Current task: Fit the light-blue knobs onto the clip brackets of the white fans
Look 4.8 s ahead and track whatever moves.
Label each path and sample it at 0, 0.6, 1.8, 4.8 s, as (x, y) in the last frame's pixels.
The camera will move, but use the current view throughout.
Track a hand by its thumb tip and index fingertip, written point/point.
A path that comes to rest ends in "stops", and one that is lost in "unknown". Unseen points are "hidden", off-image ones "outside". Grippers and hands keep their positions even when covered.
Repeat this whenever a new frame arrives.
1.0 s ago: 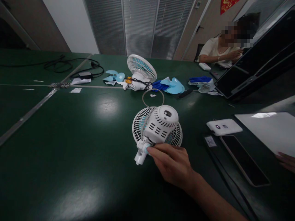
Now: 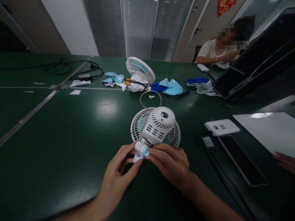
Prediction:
white fan with round grille: (156, 127) (156, 128) (156, 130) (44, 112)
light-blue knob: (146, 151) (146, 151) (146, 150) (20, 116)
left hand: (141, 159)/(141, 144) (142, 162)/(142, 146) (141, 160)/(142, 146) (34, 119)/(21, 111)

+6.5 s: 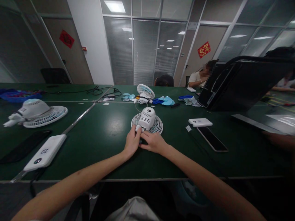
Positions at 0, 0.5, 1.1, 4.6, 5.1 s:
light-blue knob: (125, 135) (142, 141) (149, 129) (142, 126) (141, 126)
white clip bracket: hidden (133, 138) (134, 131) (137, 130) (137, 130)
left hand: (142, 131)/(140, 127) (135, 138)/(135, 133) (140, 133)/(140, 130) (140, 131)/(140, 127) unknown
right hand: (139, 146)/(139, 137) (141, 144)/(141, 138) (147, 133)/(147, 128) (147, 132)/(143, 128) (143, 132)/(142, 126)

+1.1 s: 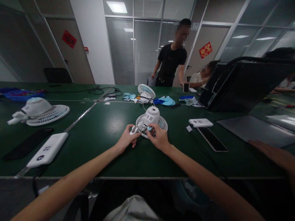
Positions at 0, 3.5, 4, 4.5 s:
light-blue knob: (149, 128) (142, 126) stops
right hand: (147, 132)/(148, 127) (147, 131)/(144, 127) (144, 131)/(142, 126) (142, 130)/(143, 124)

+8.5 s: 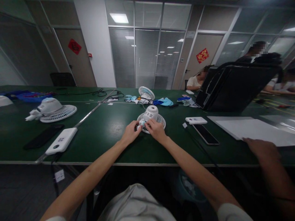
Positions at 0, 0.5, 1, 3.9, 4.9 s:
light-blue knob: (143, 123) (143, 123) (143, 123) (135, 118) hidden

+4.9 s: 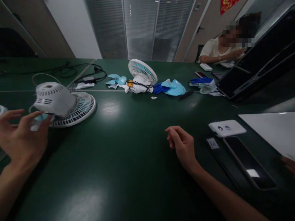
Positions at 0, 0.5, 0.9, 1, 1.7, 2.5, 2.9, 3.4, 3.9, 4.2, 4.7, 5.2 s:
white fan with round grille: hidden hidden hidden (81, 108) (159, 128) stops
light-blue knob: hidden (68, 123) (74, 144) (75, 146) (110, 150) (164, 157) (161, 153) (157, 151) (158, 152) (153, 150) stops
white clip bracket: hidden hidden hidden hidden hidden (133, 155) (139, 148) (140, 148) (145, 152) stops
right hand: (170, 129)/(166, 132) (171, 130)/(167, 133) (168, 130)/(165, 133) (167, 131)/(164, 133) (146, 166)/(146, 162) (166, 160)/(165, 153) (162, 155)/(161, 153) (162, 155)/(157, 154) (163, 156)/(157, 152) (162, 156)/(153, 152) (160, 155)/(154, 152) (167, 159)/(158, 157)

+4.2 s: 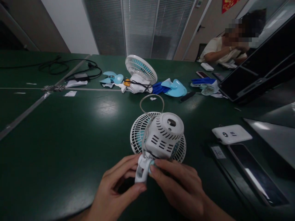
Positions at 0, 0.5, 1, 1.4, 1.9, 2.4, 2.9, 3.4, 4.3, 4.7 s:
left hand: (145, 185)/(145, 161) (146, 186)/(148, 164) (144, 183)/(147, 164) (145, 185)/(148, 165) (146, 184)/(149, 166) (144, 181)/(148, 165) (144, 182)/(148, 166) (143, 182)/(147, 164) stops
right hand: (163, 173)/(153, 169) (161, 173)/(154, 170) (170, 179)/(158, 176) (163, 172)/(159, 169) (165, 171)/(158, 170) (169, 183)/(162, 184) (172, 175)/(164, 176) (174, 185)/(169, 186) (162, 175)/(157, 168) (163, 173)/(158, 171)

